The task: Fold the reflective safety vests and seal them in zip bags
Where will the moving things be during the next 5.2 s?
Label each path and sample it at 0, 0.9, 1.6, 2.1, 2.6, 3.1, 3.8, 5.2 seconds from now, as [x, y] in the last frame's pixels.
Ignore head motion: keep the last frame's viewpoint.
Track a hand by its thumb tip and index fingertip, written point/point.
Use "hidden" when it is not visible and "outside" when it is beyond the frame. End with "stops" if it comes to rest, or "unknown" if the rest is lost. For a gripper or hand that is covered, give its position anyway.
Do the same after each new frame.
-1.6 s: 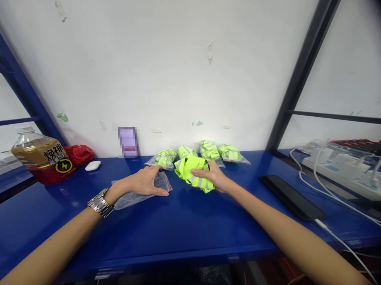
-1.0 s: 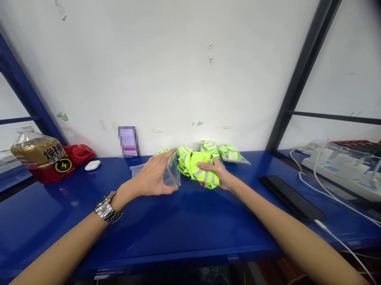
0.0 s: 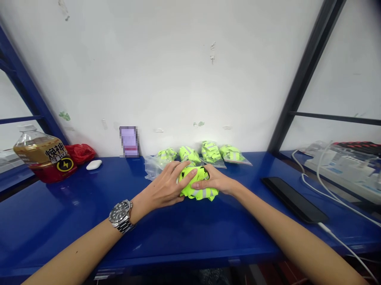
neon yellow reflective vest: [196, 182] [193, 174] [192, 173] [193, 174] [189, 174] [192, 178] [193, 200] [177, 191]
clear zip bag: [158, 169] [172, 160] [174, 159] [174, 159] [172, 163] [158, 169] [160, 178] [166, 186]
left hand: [183, 192]/[195, 170] [178, 176]/[178, 180] [184, 181]/[180, 185] [181, 177]/[181, 180] [183, 187]/[184, 191] [180, 186]/[184, 161] [185, 187]/[195, 179] [187, 196]/[199, 180]
right hand: [192, 188]/[193, 182] [186, 182]/[186, 162] [187, 177]/[188, 171] [192, 174]/[190, 168] [186, 174]/[187, 172] [187, 172]/[186, 174] [178, 197]/[186, 194] [187, 182]/[191, 191]

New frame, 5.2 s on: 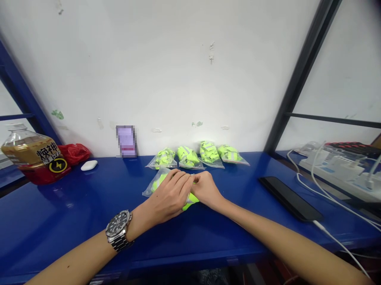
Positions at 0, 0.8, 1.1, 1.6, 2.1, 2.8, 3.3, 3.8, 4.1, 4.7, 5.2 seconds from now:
neon yellow reflective vest: [176, 192] [181, 187] [172, 185] [181, 189] [166, 185] [174, 169] [177, 172] [187, 175] [189, 179] [191, 177] [184, 172]
clear zip bag: [165, 187] [176, 189] [170, 187] [181, 189] [169, 189] [177, 169] [177, 172] [187, 173] [189, 175] [190, 174] [184, 170]
left hand: [186, 197]/[198, 180] [188, 196]/[193, 179] [190, 197]/[193, 183] [190, 202]/[191, 177] [197, 208]/[200, 189] [189, 179]/[174, 153] [178, 166]/[181, 148] [177, 152]/[173, 154] [175, 156]/[172, 160] [167, 153]/[169, 159] [159, 152]/[162, 157]
right hand: [186, 183]/[190, 191] [186, 191]/[188, 189] [186, 191]/[188, 191] [186, 198]/[189, 169] [192, 188]/[196, 191] [192, 170]/[192, 164] [200, 162]/[194, 165] [202, 159]/[193, 154] [201, 164]/[196, 158] [207, 153]/[201, 153] [201, 155]/[203, 156]

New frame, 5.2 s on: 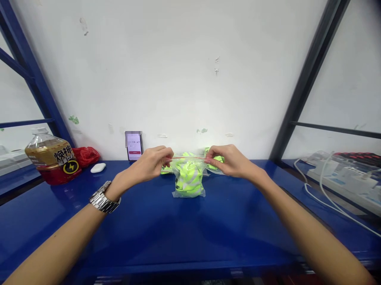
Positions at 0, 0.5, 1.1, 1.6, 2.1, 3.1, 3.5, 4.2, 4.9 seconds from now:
neon yellow reflective vest: [189, 178] [194, 178] [192, 180] [193, 181] [192, 183] [194, 184] stops
clear zip bag: [189, 176] [194, 176] [192, 177] [193, 179] [192, 181] [194, 182] stops
left hand: [166, 158]/[169, 163] [177, 166]/[175, 167] [176, 163]/[174, 152] [177, 166]/[176, 158] [176, 165]/[175, 167] [180, 167]/[179, 170] [179, 168]/[178, 170] [181, 169]/[181, 170] [181, 169]/[180, 173]
right hand: [206, 162]/[208, 163] [213, 163]/[210, 162] [210, 163]/[212, 154] [210, 163]/[217, 156] [206, 165]/[206, 166] [205, 166]/[206, 168] [206, 166]/[206, 169] stops

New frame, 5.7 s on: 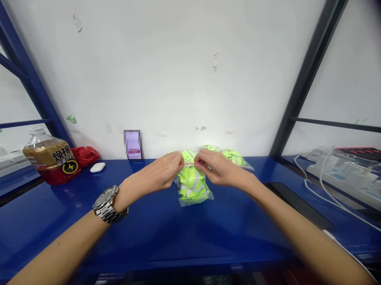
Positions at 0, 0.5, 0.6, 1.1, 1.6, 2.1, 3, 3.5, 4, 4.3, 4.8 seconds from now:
neon yellow reflective vest: [193, 184] [194, 187] [195, 187] [195, 187] [196, 187] [197, 187] [198, 185] [172, 191] [141, 183] [146, 172] [146, 170]
clear zip bag: [193, 183] [194, 186] [195, 186] [195, 186] [196, 186] [197, 187] [198, 185] [172, 190] [140, 184] [146, 173] [146, 172]
left hand: [181, 167]/[180, 172] [187, 169]/[184, 172] [187, 168]/[183, 173] [186, 167]/[184, 173] [188, 169]/[185, 175] [189, 169]/[187, 174] [174, 167]/[173, 173] [168, 198]/[173, 178] [133, 197]/[148, 180] [144, 183]/[154, 168] [144, 180]/[152, 166]
right hand: [199, 165]/[200, 170] [195, 166]/[198, 170] [194, 166]/[197, 171] [199, 167]/[199, 171] [196, 168]/[200, 172] [195, 169]/[197, 173] [223, 170]/[219, 170] [189, 171]/[187, 175] [172, 172]/[171, 170] [173, 167]/[173, 166] [178, 159]/[176, 159]

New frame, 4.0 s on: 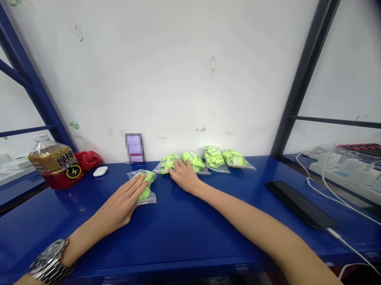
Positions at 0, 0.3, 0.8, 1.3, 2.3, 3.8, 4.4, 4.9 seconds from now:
neon yellow reflective vest: [143, 185] [148, 175] [148, 173] [154, 162] stops
clear zip bag: [143, 187] [148, 175] [148, 175] [153, 164] [150, 164] stops
neon yellow reflective vest: [169, 164] [169, 164] [173, 158] [178, 169] [177, 172] [181, 173] [179, 176] [180, 183]
clear zip bag: [167, 165] [168, 164] [171, 159] [178, 171] [176, 173] [183, 177] [183, 177] [184, 184]
left hand: [137, 199]/[150, 182] [147, 186]/[156, 171] [147, 183]/[155, 169] [155, 173]/[161, 158] [182, 187]/[182, 191] [179, 190]/[171, 202] [166, 168]/[171, 172] [167, 171]/[163, 182]
right hand: [174, 174]/[173, 171] [175, 169]/[175, 168] [179, 160]/[177, 161] [187, 176]/[192, 185] [185, 188]/[185, 192] [196, 166]/[198, 172] [197, 168]/[202, 168] [196, 179]/[188, 174]

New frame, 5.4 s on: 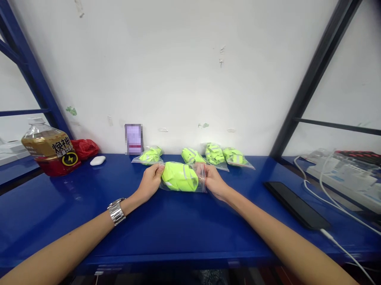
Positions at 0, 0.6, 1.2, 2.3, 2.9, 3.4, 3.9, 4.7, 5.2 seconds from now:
neon yellow reflective vest: [180, 177] [177, 178] [179, 177] hidden [210, 156] [209, 158] [196, 163] [196, 184] [189, 173]
clear zip bag: [183, 177] [179, 180] [180, 178] [161, 157] [173, 165] [182, 171] [182, 171] hidden hidden
left hand: [166, 167]/[161, 176] [162, 161]/[153, 174] [160, 165]/[156, 174] [135, 143]/[134, 152] [174, 146]/[166, 146] [184, 162]/[175, 167] [175, 156]/[178, 156] [185, 170]/[182, 164] [168, 149]/[162, 149]
right hand: [193, 178]/[198, 179] [191, 173]/[186, 176] [191, 173]/[185, 175] unknown

